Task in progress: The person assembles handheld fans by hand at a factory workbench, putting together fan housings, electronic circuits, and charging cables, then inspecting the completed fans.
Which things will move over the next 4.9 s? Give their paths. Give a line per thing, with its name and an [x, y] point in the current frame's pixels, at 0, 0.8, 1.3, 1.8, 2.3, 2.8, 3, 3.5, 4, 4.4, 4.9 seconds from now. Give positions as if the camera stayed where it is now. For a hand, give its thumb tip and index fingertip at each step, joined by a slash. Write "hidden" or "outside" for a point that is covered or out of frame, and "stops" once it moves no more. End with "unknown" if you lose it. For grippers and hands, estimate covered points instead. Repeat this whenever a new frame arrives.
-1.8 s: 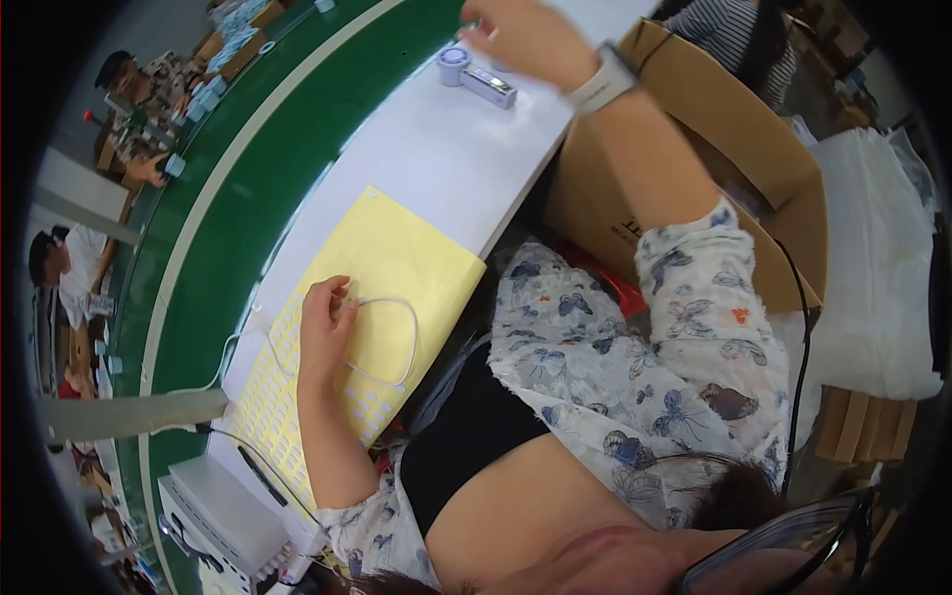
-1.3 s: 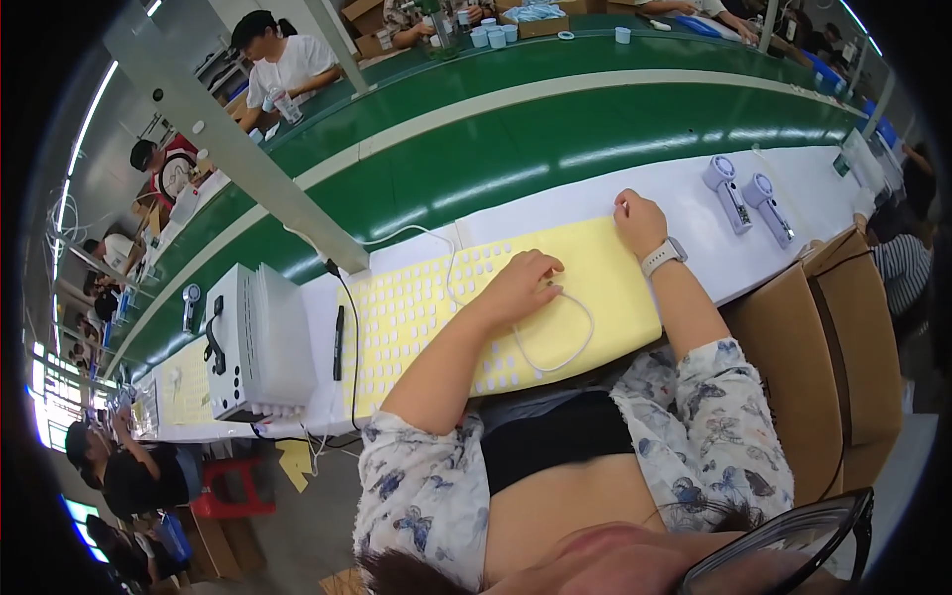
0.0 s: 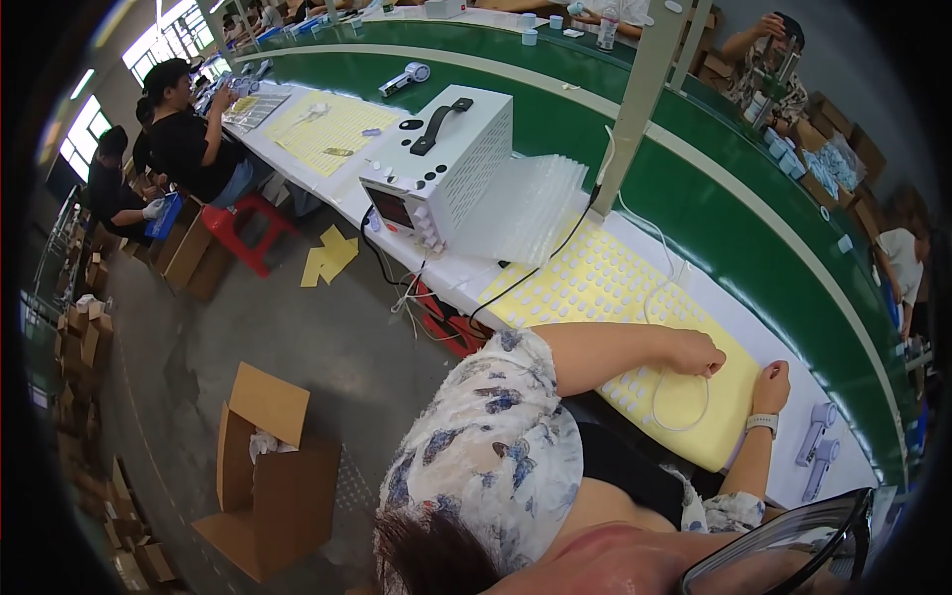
white charging cable: [660, 422] [668, 413] [666, 414] [660, 384] [660, 380] [660, 375] [661, 376] [660, 376] [660, 376] [661, 378] [656, 390]
stack of bubble wrap bags: [524, 208] [524, 208] [524, 208] [524, 208] [538, 192] [527, 177] [531, 177] [505, 182] [525, 177] [504, 186] [504, 186]
left hand: [704, 376]/[705, 373] [709, 351]/[710, 343] [706, 362]/[711, 353] [629, 279]/[642, 239] [535, 242]/[530, 190] [497, 209]/[506, 165] [503, 206]/[508, 163] [495, 187]/[491, 149] [539, 200]/[540, 168] [595, 222]/[600, 199] [707, 367]/[732, 350]
right hand: [771, 368]/[772, 368] [713, 355]/[709, 350] [709, 360]/[708, 360] [712, 349]/[709, 350] unknown

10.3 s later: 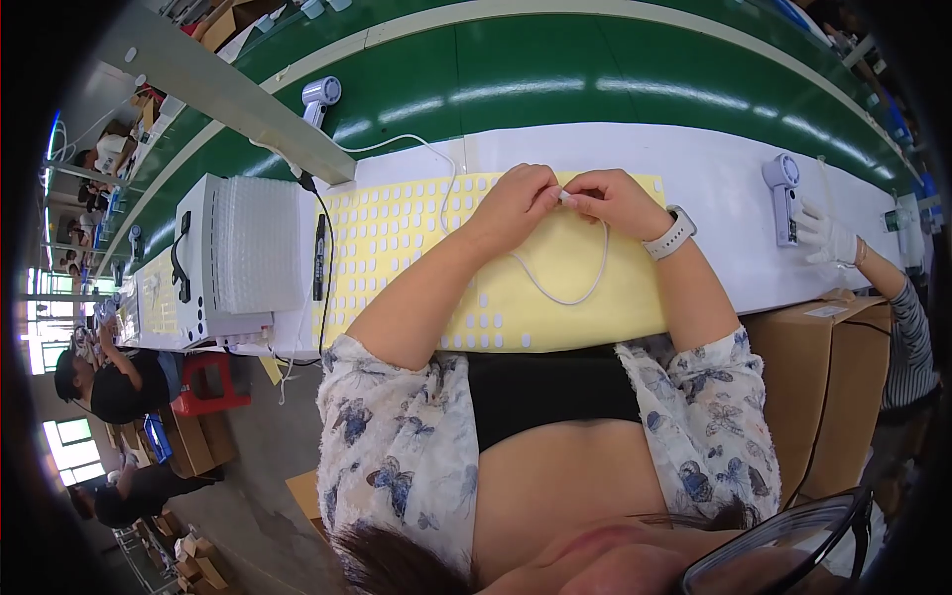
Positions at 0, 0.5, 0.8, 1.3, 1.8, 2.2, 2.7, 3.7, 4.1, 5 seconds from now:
white charging cable: [538, 287] [537, 287] [537, 284] [524, 274] [507, 279] [509, 283] [523, 290] [528, 281] stops
lavender handheld fan: [317, 103] [317, 103] [317, 103] [317, 103] [361, 88] [425, 87] [482, 137] [518, 157] [488, 152] [496, 178]
left hand: [557, 192]/[549, 194] [555, 193]/[548, 194] [555, 194]/[550, 186] [504, 185]/[510, 150] [363, 114]/[335, 101] [434, 119]/[436, 103] [505, 185]/[495, 152] [527, 180]/[518, 179] [533, 176]/[524, 180] [531, 195]/[524, 168]
right hand: [568, 201]/[569, 205] [568, 201]/[568, 205] [567, 198]/[569, 203] [563, 197]/[563, 205] [555, 208]/[559, 209] [559, 211]/[566, 211] [566, 211]/[571, 215] [586, 523]/[573, 501] [520, 438]/[518, 429] [542, 472]/[553, 457]

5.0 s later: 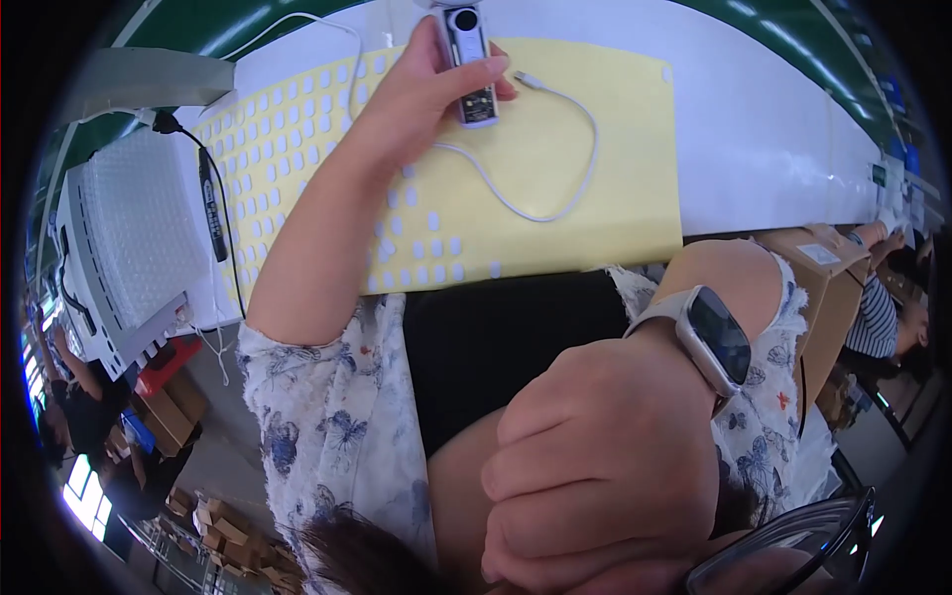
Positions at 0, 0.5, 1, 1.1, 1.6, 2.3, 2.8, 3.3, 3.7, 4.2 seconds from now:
white charging cable: [497, 193] [497, 193] [497, 193] [497, 193] [497, 193] [494, 192] [469, 258] [458, 266] [453, 270] [444, 262]
lavender handheld fan: [466, 33] [471, 31] [482, 28] [477, 28] [483, 26] outside [294, 7] [319, 5] outside outside
left hand: [497, 61]/[481, 26] [494, 65]/[477, 23] [501, 68]/[475, 25] [502, 66]/[474, 27] [508, 65]/[474, 33] [482, 69]/[450, 18] [376, 37]/outside [423, 41]/outside [494, 66]/outside [499, 65]/outside
right hand: [601, 584]/[599, 529] [633, 575]/[626, 514] [637, 579]/[628, 519] [635, 580]/[626, 521] [562, 539]/[563, 518] [541, 89]/[544, 62] [524, 159]/[506, 168] [499, 145]/[487, 179] [513, 144]/[502, 176] [505, 135]/[495, 144]

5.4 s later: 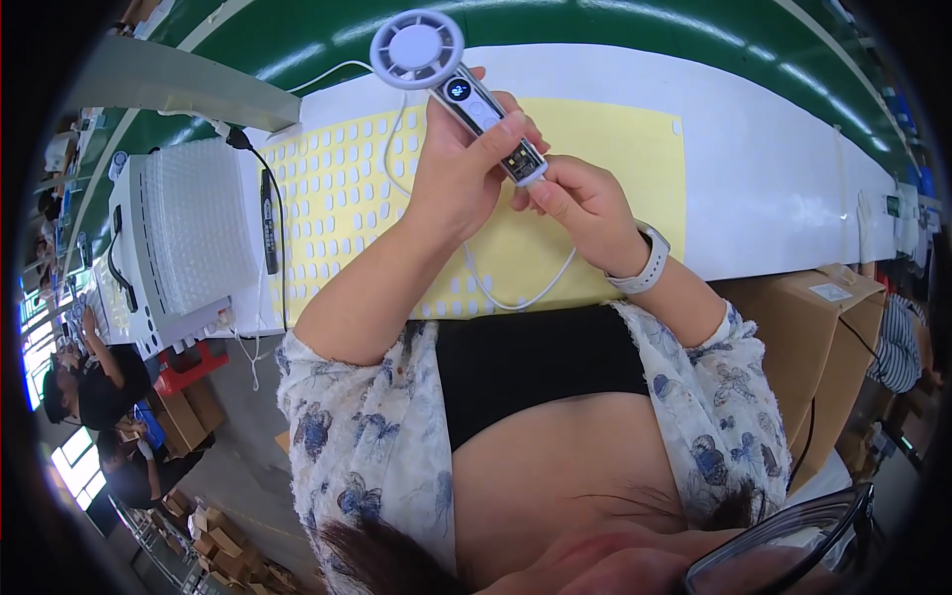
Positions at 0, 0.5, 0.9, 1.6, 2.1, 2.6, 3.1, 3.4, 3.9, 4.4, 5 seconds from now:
lavender handheld fan: [458, 92] [542, 127] [547, 124] [544, 125] [540, 122] [537, 128] [534, 98] [577, 178] [569, 162] [567, 162] [561, 145]
left hand: [515, 119]/[476, 74] [519, 155]/[522, 100] [533, 169]/[528, 107] [535, 173]/[529, 119] [522, 164]/[516, 110] [519, 168]/[517, 113] [539, 162]/[517, 87] [569, 258]/[584, 170] [575, 220]/[578, 156] [573, 217]/[572, 160] [572, 187]/[571, 161]
right hand: [529, 197]/[525, 203] [673, 326]/[591, 334] [602, 536]/[527, 590] [593, 451]/[493, 518] [662, 587]/outside [648, 552]/outside [594, 426]/[559, 405] [613, 228]/[613, 153] [562, 201]/[548, 146] [564, 198]/[552, 142] [552, 158]/[534, 137]

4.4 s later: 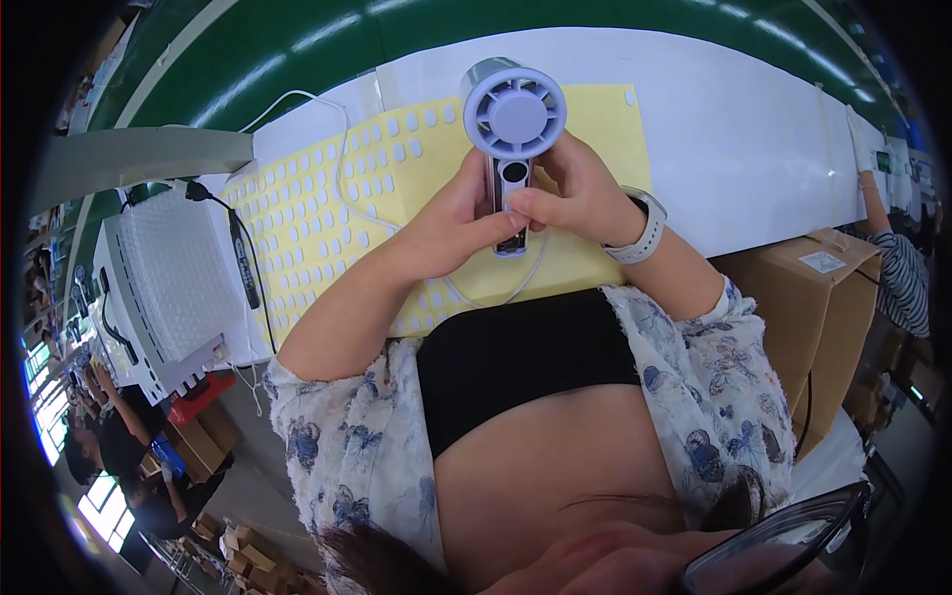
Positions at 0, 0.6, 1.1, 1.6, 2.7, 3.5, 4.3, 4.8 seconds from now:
lavender handheld fan: [515, 161] [506, 144] [518, 158] [516, 153] [555, 111] [577, 124] [542, 113] [558, 128]
left hand: [526, 218]/[522, 155] [522, 187]/[522, 156] [528, 207]/[528, 159] [516, 255]/[536, 159] [498, 210]/[503, 106] [519, 231]/[528, 131] [528, 267]/[514, 110] [513, 246]/[536, 136]
right hand: [512, 201]/[498, 140] [494, 161]/[478, 138] [512, 188]/[493, 141] [515, 186]/[492, 137] [640, 88]/[597, 51] [650, 88]/[609, 58] [609, 93]/[578, 64] [573, 117]/[568, 66]

